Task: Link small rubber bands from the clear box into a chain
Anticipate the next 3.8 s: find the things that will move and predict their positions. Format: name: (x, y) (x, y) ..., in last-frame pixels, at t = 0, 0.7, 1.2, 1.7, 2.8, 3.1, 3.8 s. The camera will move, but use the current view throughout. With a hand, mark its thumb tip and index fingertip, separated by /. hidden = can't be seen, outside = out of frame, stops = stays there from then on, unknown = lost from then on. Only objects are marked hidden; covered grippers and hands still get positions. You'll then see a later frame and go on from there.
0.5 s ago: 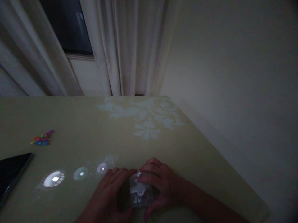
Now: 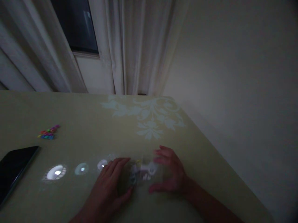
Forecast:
clear plastic lid with white label: (152, 170) (160, 145) stops
clear plastic compartment box: (132, 172) (124, 164) (115, 156) (117, 155) stops
bunch of teal rubber bands: (133, 180) (132, 175) (131, 172) hidden (132, 175) (135, 181) (136, 177)
left hand: (126, 184)/(130, 162) (118, 175)/(133, 163) (112, 163)/(107, 145) (133, 181)/(136, 174) (129, 177)/(130, 174) (131, 183)/(133, 180) (131, 178)/(135, 176)
right hand: (150, 186)/(155, 157) (140, 187)/(137, 165) (132, 179)/(128, 163) (140, 178)/(136, 165) (139, 175)/(136, 168) (136, 188)/(134, 180) (141, 178)/(137, 176)

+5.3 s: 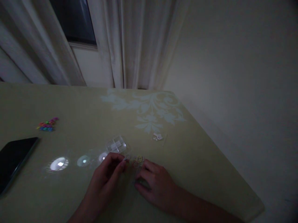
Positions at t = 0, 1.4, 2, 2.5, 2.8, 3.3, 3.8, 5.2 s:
bunch of teal rubber bands: (125, 160) (124, 162) (131, 166) (117, 158) (114, 157) (110, 156) (112, 153) (133, 171)
left hand: (125, 161)/(124, 163) (130, 165)/(127, 165) (134, 171)/(135, 171) (122, 160)/(121, 160) (120, 158)/(118, 157) (118, 157)/(115, 157) (116, 154)/(116, 155) (137, 178)/(138, 176)
right hand: (135, 188)/(136, 181) (132, 180)/(134, 176) (141, 171)/(141, 171) (137, 171)/(135, 169) (130, 178)/(128, 168) (137, 166)/(134, 165) (131, 171)/(132, 170) (139, 177)/(138, 174)

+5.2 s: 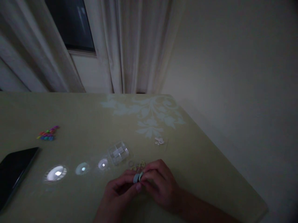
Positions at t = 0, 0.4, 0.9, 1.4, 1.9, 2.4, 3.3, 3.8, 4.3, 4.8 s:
bunch of teal rubber bands: (137, 178) (139, 178) (140, 182) (124, 170) (123, 167) (116, 157) hidden hidden hidden (118, 158)
left hand: (142, 185)/(142, 182) (142, 186)/(141, 186) (142, 187)/(143, 189) (130, 173)/(128, 173) (127, 171)/(126, 170) (117, 162)/(115, 160) (106, 165)/(117, 157) (111, 162)/(117, 160) (111, 163)/(117, 159) (124, 170)/(127, 167)
right hand: (144, 184)/(142, 181) (144, 185)/(145, 181) (142, 193)/(142, 178) (149, 163)/(150, 162) (149, 175)/(148, 173) (149, 174)/(147, 173) (149, 174)/(148, 174) (149, 176)/(149, 175) stops

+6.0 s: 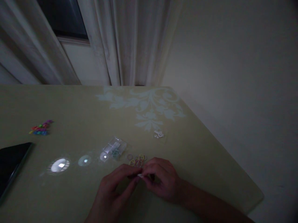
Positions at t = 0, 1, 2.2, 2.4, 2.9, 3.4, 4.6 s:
bunch of pale pink rubber bands: (140, 176) (128, 165) (130, 166) (129, 164) (129, 166) (135, 169) (130, 166)
left hand: (138, 180)/(143, 172) (130, 165)/(128, 167) (132, 167)/(132, 166) (132, 167)/(132, 166) (133, 167)/(134, 168) (137, 172)/(139, 173) (133, 169)/(133, 170)
right hand: (143, 179)/(142, 177) (145, 163)/(144, 160) (139, 164)/(139, 164) (139, 168)/(139, 166) (142, 165)/(142, 164) (140, 171)/(140, 169) (152, 153)/(152, 154)

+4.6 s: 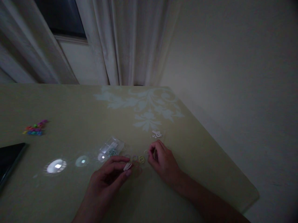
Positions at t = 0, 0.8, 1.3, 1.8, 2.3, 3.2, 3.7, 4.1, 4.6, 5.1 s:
bunch of pale pink rubber bands: (128, 166) (121, 163) (115, 145) hidden hidden (117, 146) stops
bunch of yellow rubber bands: (142, 160) (142, 160) (141, 159) (141, 159) (139, 159) (139, 158) (137, 166) (133, 165) (135, 168) (136, 171)
left hand: (130, 170)/(130, 170) (126, 166)/(124, 165) (116, 144)/(118, 145) (117, 143)/(119, 146) (115, 144)/(116, 146) (124, 169)/(128, 172) (125, 174)/(127, 179) (128, 173)/(132, 176) (123, 171)/(126, 175) (134, 171)/(133, 177)
right hand: (150, 153)/(150, 154) (141, 173)/(140, 173) (140, 171)/(140, 170) (143, 160)/(142, 159) (141, 161)/(140, 159) (140, 158)/(140, 158) (139, 166)/(138, 166) (135, 165)/(134, 165) (137, 170)/(137, 170) (137, 173)/(139, 173)

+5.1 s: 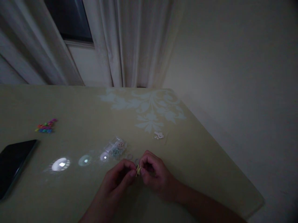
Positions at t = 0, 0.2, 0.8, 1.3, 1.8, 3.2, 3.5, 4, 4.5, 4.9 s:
bunch of yellow rubber bands: (138, 170) (138, 168) (137, 170) (137, 171) (136, 173) (137, 170) (136, 169) (109, 147) stops
left hand: (136, 170)/(136, 176) (141, 174)/(138, 174) (139, 172)/(137, 175) (140, 175)/(137, 177) (140, 178)/(135, 182) (140, 173)/(140, 174) (135, 171)/(135, 174) (96, 155)/(109, 148) (121, 171)/(135, 160) (122, 168)/(128, 172)
right hand: (139, 172)/(141, 172) (140, 171)/(141, 171) (139, 172)/(141, 171) (139, 172)/(141, 171) (138, 178)/(134, 166) (142, 172)/(137, 168) (143, 173)/(137, 166) (145, 161)/(140, 158) (141, 166)/(138, 161) (137, 173)/(137, 171)

